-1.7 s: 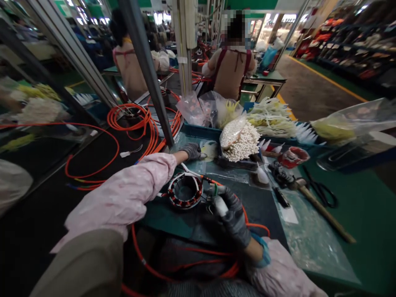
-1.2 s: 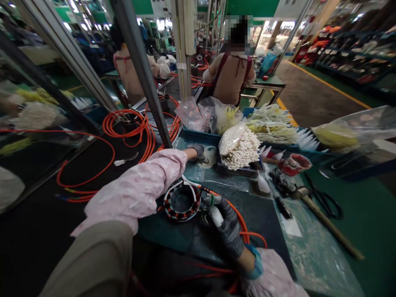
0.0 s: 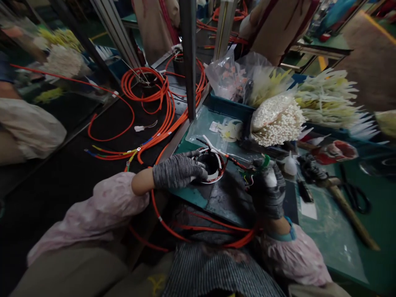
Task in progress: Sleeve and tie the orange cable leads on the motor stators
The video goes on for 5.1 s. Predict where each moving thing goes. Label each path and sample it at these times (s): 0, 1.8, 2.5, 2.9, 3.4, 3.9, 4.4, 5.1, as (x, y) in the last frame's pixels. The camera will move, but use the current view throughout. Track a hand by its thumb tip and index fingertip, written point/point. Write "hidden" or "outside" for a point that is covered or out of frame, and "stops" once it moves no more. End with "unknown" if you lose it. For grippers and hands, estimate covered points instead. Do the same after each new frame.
motor stator with orange cable leads: (209, 166) (212, 186) (216, 189) (216, 188) (217, 189) (226, 187) (227, 182) (213, 162)
left hand: (197, 173)/(206, 179) (202, 203)/(214, 173) (210, 207)/(222, 183) (208, 202)/(220, 180) (219, 208)/(216, 180) (221, 200)/(229, 171) (219, 197)/(229, 169) (210, 178)/(212, 172)
right hand: (261, 166)/(255, 160) (219, 201)/(217, 189) (216, 200)/(226, 180) (216, 197)/(227, 178) (219, 204)/(220, 195) (230, 202)/(224, 194) (226, 196)/(221, 186) (233, 170)/(226, 160)

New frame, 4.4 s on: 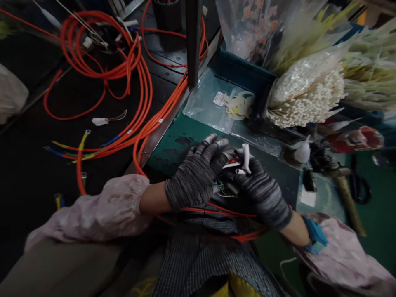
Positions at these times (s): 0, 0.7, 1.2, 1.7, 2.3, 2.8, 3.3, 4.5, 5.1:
motor stator with orange cable leads: (230, 167) (215, 142) (215, 142) (215, 142) (215, 142) (215, 141) (215, 141) (214, 142) (208, 141)
white zip tie: hidden hidden hidden hidden hidden (264, 176) (223, 168) (221, 162) (218, 150)
left hand: (218, 182)/(235, 153) (210, 161)/(212, 154) (218, 163)/(214, 154) (208, 159)/(212, 159) (213, 159)/(213, 157) (212, 159)/(213, 157) (217, 161)/(214, 157) (217, 161)/(220, 154) (217, 158)/(218, 154)
right hand: (225, 182)/(221, 170) (240, 154)/(231, 142) (221, 157)/(230, 163) (239, 160)/(228, 154) (295, 125)/(301, 126) (315, 152)/(318, 145) (236, 187)/(221, 180) (220, 163)/(216, 162) (218, 129)/(212, 131)

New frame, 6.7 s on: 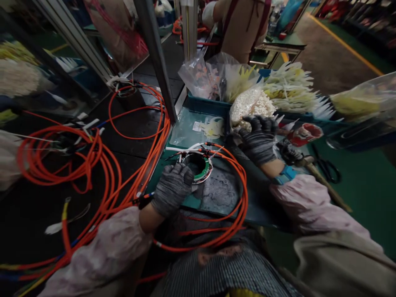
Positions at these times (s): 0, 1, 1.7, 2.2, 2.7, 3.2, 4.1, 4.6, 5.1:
small white glue bottle: (269, 152) (269, 152) (269, 152) (269, 152) (269, 152) (269, 152) (269, 152) (269, 151) (239, 181)
white zip tie: hidden (197, 189) (198, 179) (197, 181) (197, 181) (196, 177) (196, 171) (193, 180) (194, 178)
left hand: (196, 181)/(189, 176) (197, 183)/(192, 178) (199, 184)/(194, 179) (198, 184)/(197, 178) (199, 184)/(195, 179) (198, 184)/(196, 178) (192, 181)/(194, 183) (194, 160)/(192, 158) (195, 158)/(190, 159)
right hand: (235, 135)/(237, 130) (230, 188)/(229, 186) (200, 173)/(202, 167) (198, 173)/(195, 172) (199, 172)/(197, 172) (200, 177)/(197, 175) (192, 156)/(191, 157) (268, 151)/(274, 151) (234, 187)/(234, 179)

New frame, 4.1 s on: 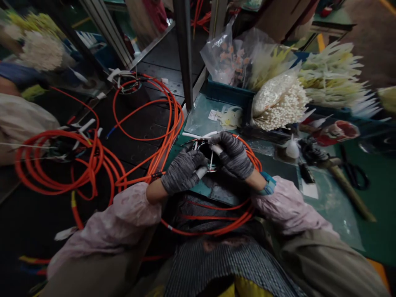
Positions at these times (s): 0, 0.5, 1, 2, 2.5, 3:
motor stator with orange cable leads: (207, 154) (210, 156) (209, 156) (218, 177) (235, 174) (242, 167)
small white glue bottle: (292, 148) (290, 147) (255, 175) (236, 202) (257, 194) (265, 183)
white zip tie: (212, 159) (208, 168) (207, 167) (225, 215) (238, 209) (250, 204)
left hand: (206, 169)/(207, 171) (211, 148)/(207, 147) (210, 147)/(204, 148) (213, 186)/(214, 168) (238, 167)/(239, 155) (243, 160)/(243, 153)
right hand: (209, 144)/(207, 146) (288, 147)/(294, 147) (249, 180)/(249, 172) (229, 203)/(224, 198) (248, 195)/(244, 185) (254, 183)/(255, 179)

